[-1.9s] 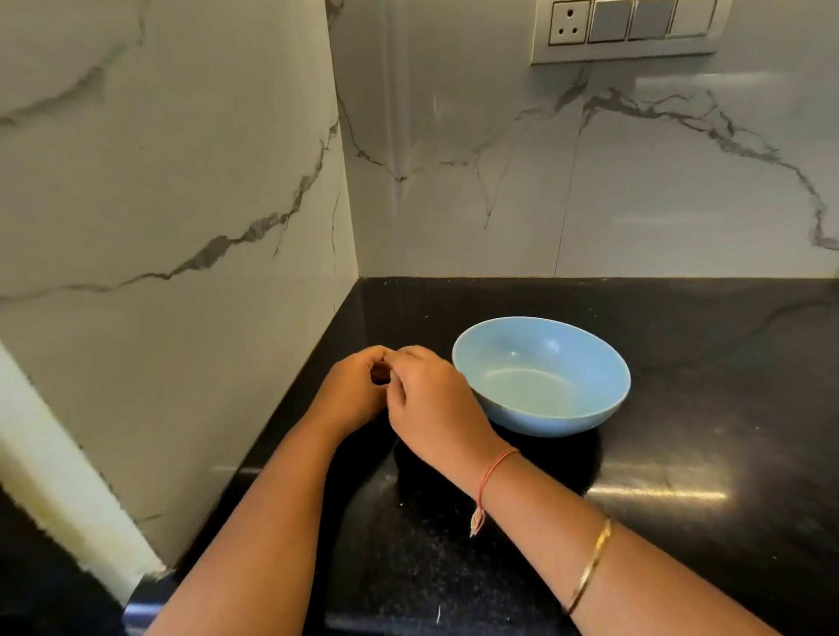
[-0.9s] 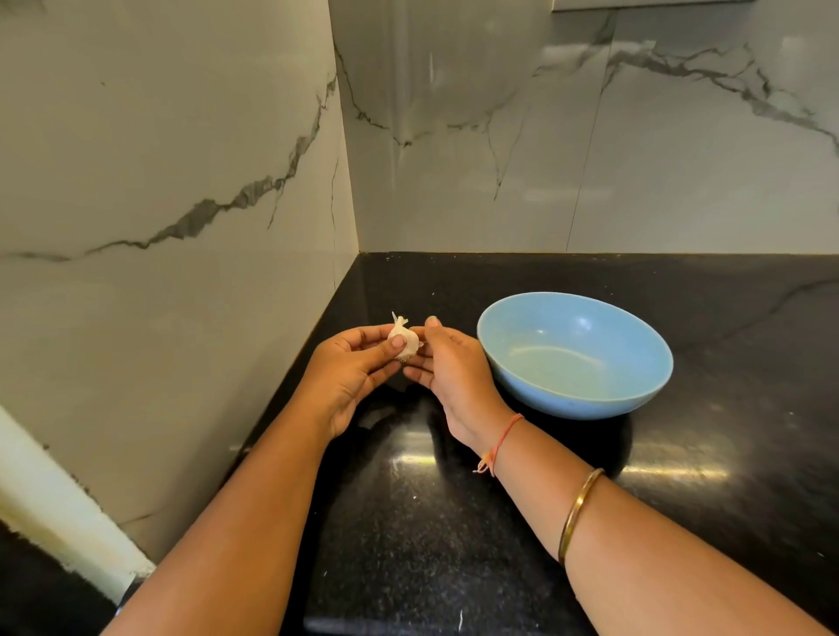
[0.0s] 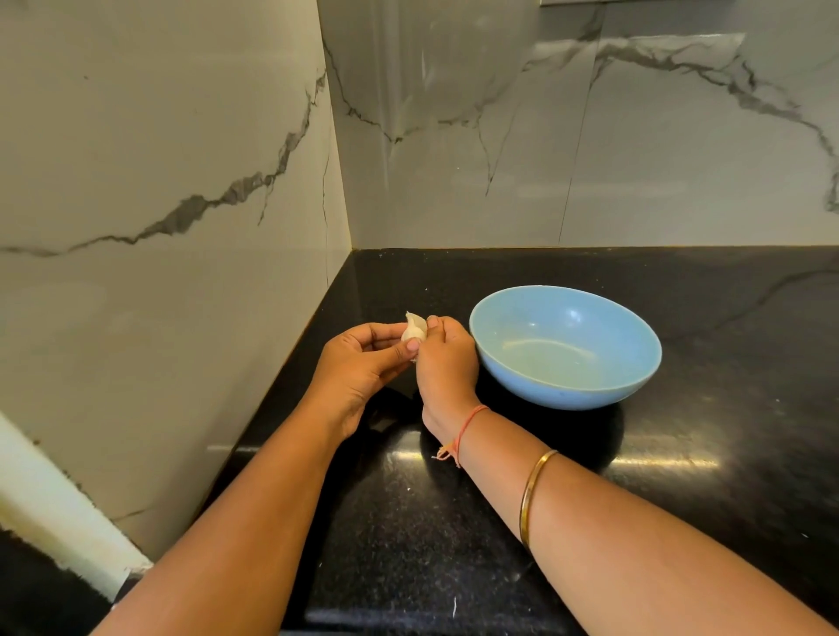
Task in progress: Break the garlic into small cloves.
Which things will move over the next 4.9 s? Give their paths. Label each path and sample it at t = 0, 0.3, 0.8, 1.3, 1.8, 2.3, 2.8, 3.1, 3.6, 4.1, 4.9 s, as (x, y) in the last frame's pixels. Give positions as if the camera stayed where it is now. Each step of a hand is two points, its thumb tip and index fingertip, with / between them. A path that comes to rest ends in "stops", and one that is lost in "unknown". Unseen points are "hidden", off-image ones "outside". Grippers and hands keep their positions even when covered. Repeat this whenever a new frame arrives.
white garlic bulb: (414, 332) (403, 332) (376, 334) hidden hidden hidden hidden hidden hidden hidden hidden
small cluster of garlic cloves: hidden hidden (404, 334) (402, 334) (394, 330) (393, 323) (399, 322) (397, 319) (408, 321) (416, 324) (394, 307)
left hand: (414, 342)/(411, 324) (395, 328)/(402, 319) (377, 326)/(380, 318) (373, 319)/(388, 330) (387, 323)/(399, 331) (388, 319)/(401, 325) (388, 312)/(401, 314) (392, 309)/(407, 317) (394, 315)/(410, 323) (401, 314)/(419, 321) (388, 301)/(405, 311)
right hand: (432, 316)/(419, 313) (420, 324)/(403, 324) (405, 337)/(403, 325) (403, 337)/(401, 327) (404, 336)/(396, 331) (392, 327)/(393, 327) (393, 328)/(389, 327) (391, 320)/(384, 327) (401, 326)/(387, 323) (408, 328)/(392, 325) (391, 300)/(381, 338)

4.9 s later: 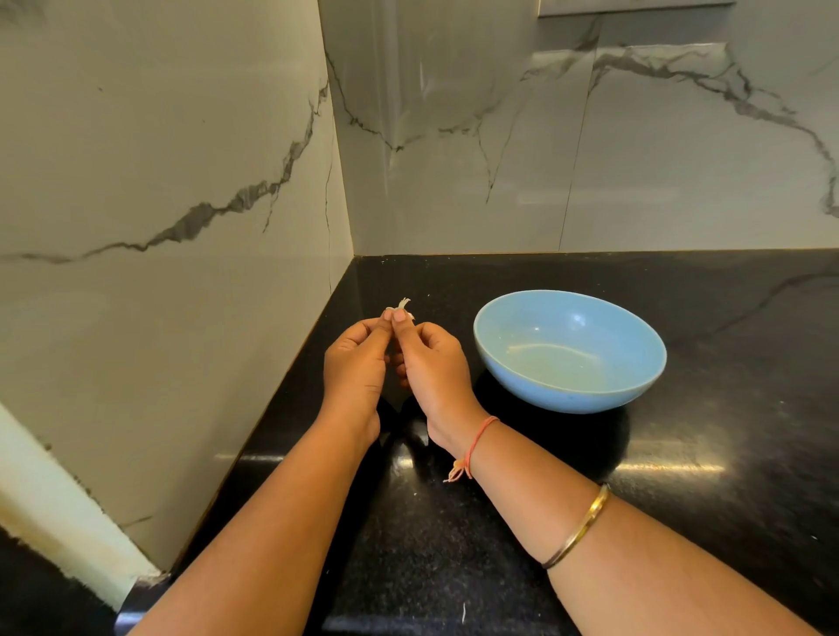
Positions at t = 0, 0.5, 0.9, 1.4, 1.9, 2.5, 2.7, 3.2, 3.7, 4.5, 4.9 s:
small cluster of garlic cloves: (399, 312) (415, 306) (417, 311) (419, 317) (404, 314) (410, 315) (406, 317) (406, 336) (423, 353) (418, 353) (425, 349)
left hand: (392, 306)/(409, 316) (405, 300)/(432, 313) (400, 306)/(432, 322) (403, 312)/(437, 326) (391, 305)/(420, 312) (404, 316)/(410, 310) (400, 318)/(407, 316) (376, 321)/(377, 319) (410, 360)/(417, 344) (417, 347)/(415, 345) (408, 339)/(408, 344)
right hand: (396, 305)/(386, 343) (414, 302)/(389, 330) (414, 307)/(390, 336) (419, 313)/(395, 345) (403, 315)/(389, 336) (404, 323)/(398, 324) (400, 327)/(397, 327) (404, 341)/(403, 348) (429, 360)/(430, 354) (428, 345)/(421, 350) (438, 342)/(434, 345)

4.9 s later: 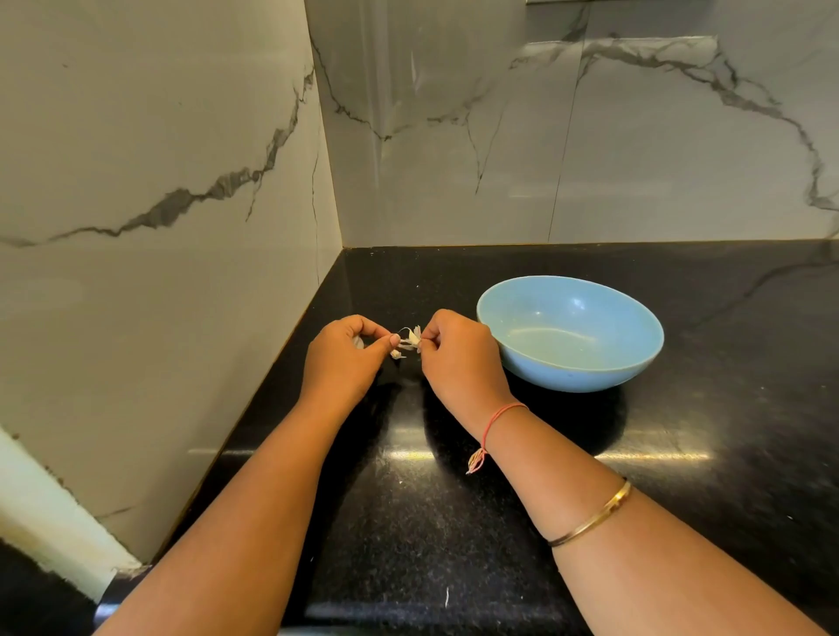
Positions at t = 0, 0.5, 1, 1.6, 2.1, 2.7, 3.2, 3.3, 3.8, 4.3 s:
white garlic bulb: (359, 342) (383, 324) (395, 319) (399, 317) (400, 319) (375, 316) (392, 315) (394, 316) (386, 316) (400, 314)
slender garlic clove: hidden hidden hidden hidden (421, 310) (411, 354) (425, 374) stops
left hand: (395, 330)/(394, 335) (386, 326)/(376, 280) (389, 304)/(400, 289) (393, 308)/(399, 299) (389, 311)/(397, 297) (373, 314)/(373, 291) (389, 316)/(395, 295) (390, 317)/(396, 296) (382, 319)/(382, 295) (399, 318)/(400, 302)
right hand: (425, 332)/(421, 335) (405, 312)/(395, 325) (400, 312)/(391, 314) (405, 299)/(396, 312) (428, 294)/(410, 307) (407, 332)/(404, 337) (402, 300)/(401, 318) (411, 299)/(404, 318) (419, 313)/(408, 305) (404, 299)/(399, 312)

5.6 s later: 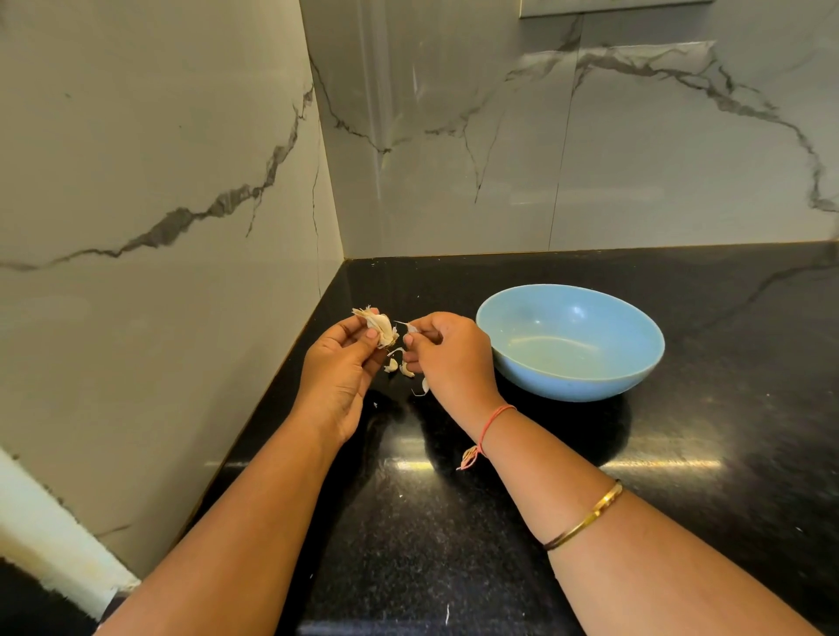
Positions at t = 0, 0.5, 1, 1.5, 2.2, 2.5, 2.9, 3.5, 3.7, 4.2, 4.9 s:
white garlic bulb: (380, 328) (382, 328) (396, 332) (397, 329) (389, 330) (395, 330) (393, 330) (386, 322) (385, 322) (384, 321) (403, 334)
left hand: (374, 328)/(374, 307) (381, 327)/(376, 310) (397, 331)/(398, 318) (398, 331)/(398, 318) (386, 325)/(386, 309) (392, 326)/(395, 315) (391, 324)/(392, 315) (382, 323)/(386, 312) (383, 327)/(383, 314) (386, 330)/(384, 313) (390, 327)/(404, 345)
right hand: (410, 330)/(404, 327) (415, 309)/(406, 315) (404, 311)/(395, 316) (402, 314)/(401, 320) (408, 310)/(399, 314) (396, 314)/(391, 321) (400, 319)/(388, 313) (415, 313)/(397, 315) (413, 315)/(402, 315) (407, 306)/(404, 306) (411, 317)/(404, 330)

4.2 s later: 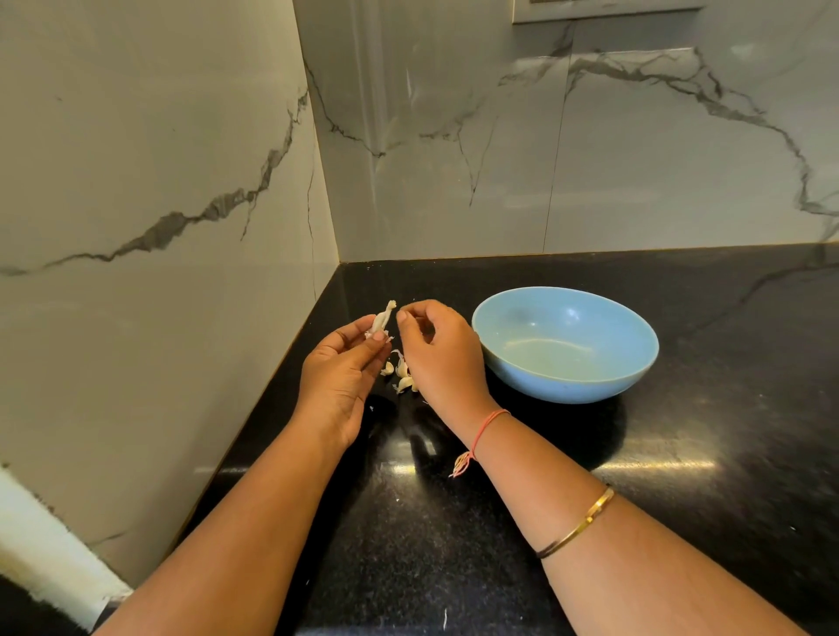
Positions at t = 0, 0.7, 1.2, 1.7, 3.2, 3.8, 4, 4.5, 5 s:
white garlic bulb: (380, 324) (399, 337) (388, 335) (393, 337) (360, 335) (396, 331) (398, 332) (396, 331) (373, 332)
left hand: (382, 333)/(380, 316) (387, 330)/(400, 349) (374, 323)/(387, 353) (342, 319)/(367, 336) (356, 321)/(369, 320) (394, 329)/(399, 328) (393, 333)/(398, 331) (392, 331)/(400, 331) (368, 324)/(371, 322)
right hand: (403, 309)/(400, 309) (407, 320)/(400, 333) (393, 320)/(388, 337) (408, 314)/(398, 321) (367, 331)/(358, 324) (398, 317)/(391, 319) (399, 319)/(391, 319) (401, 317)/(390, 313) (408, 320)/(401, 323)

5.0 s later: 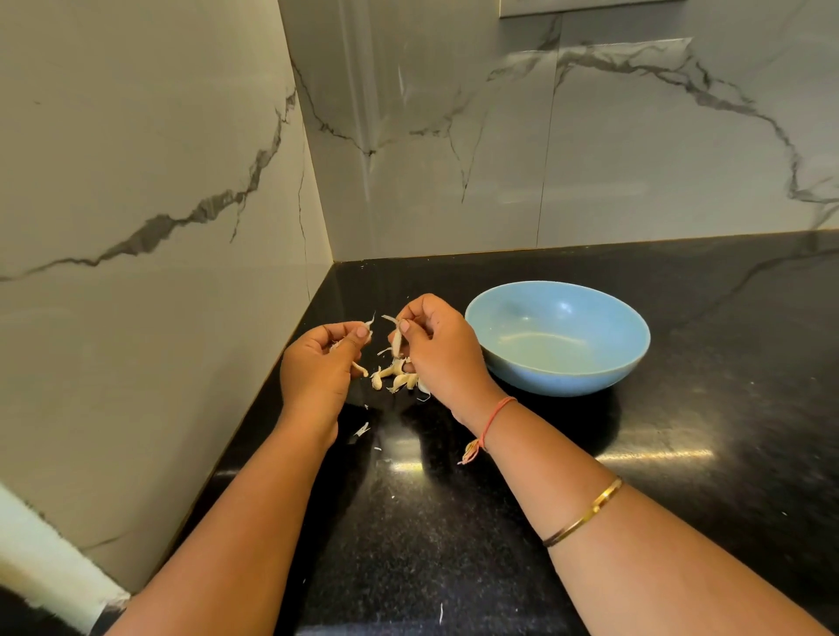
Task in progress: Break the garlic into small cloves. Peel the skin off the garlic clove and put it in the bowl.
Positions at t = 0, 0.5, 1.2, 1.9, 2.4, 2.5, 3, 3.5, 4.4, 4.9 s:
white garlic bulb: (366, 330) (357, 346) (331, 345) (354, 355) hidden hidden hidden hidden hidden hidden
small garlic clove: hidden hidden (411, 378) (411, 378) (422, 372) (423, 371) (424, 357) (413, 333) (403, 343) (403, 339)
left hand: (361, 323)/(363, 321) (358, 338)/(366, 324) (335, 342)/(339, 315) (350, 350)/(366, 332) (359, 329)/(370, 314) (366, 332)/(375, 317) (387, 336)/(392, 323) (412, 346)/(423, 331) (411, 348)/(405, 329) (394, 333)/(396, 311)
right hand: (400, 317)/(393, 321) (403, 328)/(398, 326) (406, 322)/(391, 316) (434, 354)/(405, 339) (413, 381)/(415, 346) (426, 374)/(418, 350) (426, 354)/(419, 336) (414, 330)/(412, 304) (410, 334)/(406, 337) (413, 330)/(406, 336)

